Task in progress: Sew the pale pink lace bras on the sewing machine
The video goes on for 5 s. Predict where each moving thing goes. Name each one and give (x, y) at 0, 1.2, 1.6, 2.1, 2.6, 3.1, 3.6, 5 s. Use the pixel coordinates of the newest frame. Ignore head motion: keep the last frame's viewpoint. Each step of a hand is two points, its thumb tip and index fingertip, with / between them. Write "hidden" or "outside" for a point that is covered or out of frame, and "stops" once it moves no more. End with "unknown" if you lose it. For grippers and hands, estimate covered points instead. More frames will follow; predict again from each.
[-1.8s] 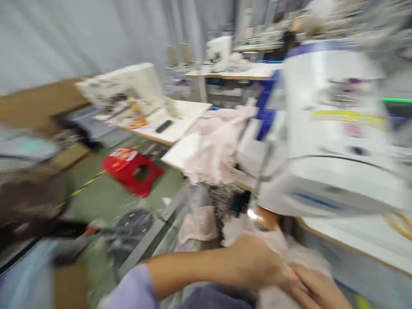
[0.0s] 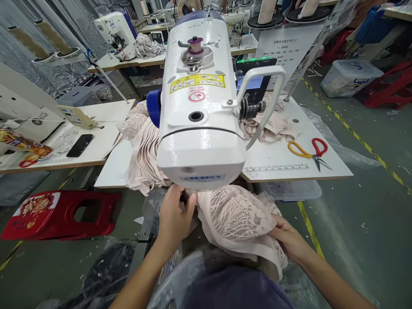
pale pink lace bra: (237, 220) (217, 213) (219, 213) (218, 218) (225, 215) (234, 249) (216, 215) (219, 212)
left hand: (193, 198)/(192, 199) (206, 183)/(197, 189) (197, 186)/(190, 189) (199, 183)/(192, 187) (193, 186)/(191, 189) (229, 233)/(218, 240) unknown
right hand: (258, 227)/(248, 234) (218, 191)/(222, 192) (219, 192)/(220, 179) (232, 210)/(228, 200) (251, 195)/(253, 199) (224, 231)/(218, 234) (216, 193)/(227, 202) (230, 198)/(233, 205)

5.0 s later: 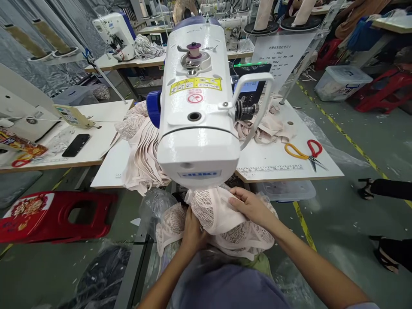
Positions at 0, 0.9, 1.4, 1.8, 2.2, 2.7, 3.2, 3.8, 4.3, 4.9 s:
pale pink lace bra: (216, 210) (219, 223) (233, 214) (233, 214) (233, 214) hidden hidden hidden hidden hidden
pale pink lace bra: (171, 225) (178, 238) (182, 245) (230, 269) (239, 252) (221, 211) (213, 207) (217, 218) (211, 209) (213, 209)
right hand: (227, 197)/(230, 204) (228, 224)/(229, 203) (194, 283)/(183, 244) (235, 300)/(234, 288) (240, 253)/(228, 212) (215, 192)/(220, 195) (218, 193)/(220, 183) (244, 220)/(245, 234) (249, 262)/(257, 276) (216, 195)/(222, 201)

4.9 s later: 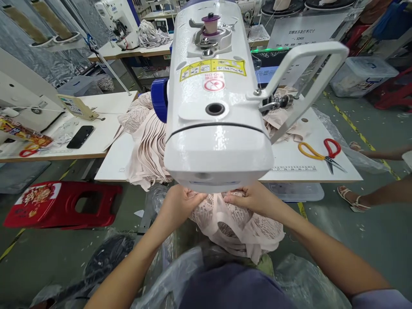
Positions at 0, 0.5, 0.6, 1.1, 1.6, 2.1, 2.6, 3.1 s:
pale pink lace bra: (225, 220) (226, 218) (225, 217) (230, 219) (240, 218) (242, 245) (220, 217) (219, 216)
left hand: (206, 193)/(196, 203) (208, 184)/(199, 182) (206, 185)/(198, 184) (194, 182)/(191, 192) (187, 189)/(187, 188) (234, 231)/(223, 233) (201, 187)/(201, 191) (194, 190)/(188, 197)
right hand: (223, 196)/(229, 202) (222, 188)/(225, 190) (222, 190)/(224, 188) (243, 203)/(232, 195) (268, 193)/(265, 191) (228, 228)/(229, 236) (214, 192)/(226, 198) (219, 190)/(232, 197)

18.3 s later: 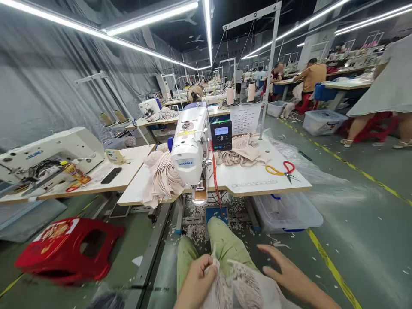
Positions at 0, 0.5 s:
pale pink lace bra: (235, 288) (209, 246)
left hand: (219, 267)/(211, 277) (202, 229)/(203, 239)
right hand: (261, 267)/(253, 246) (239, 277)/outside

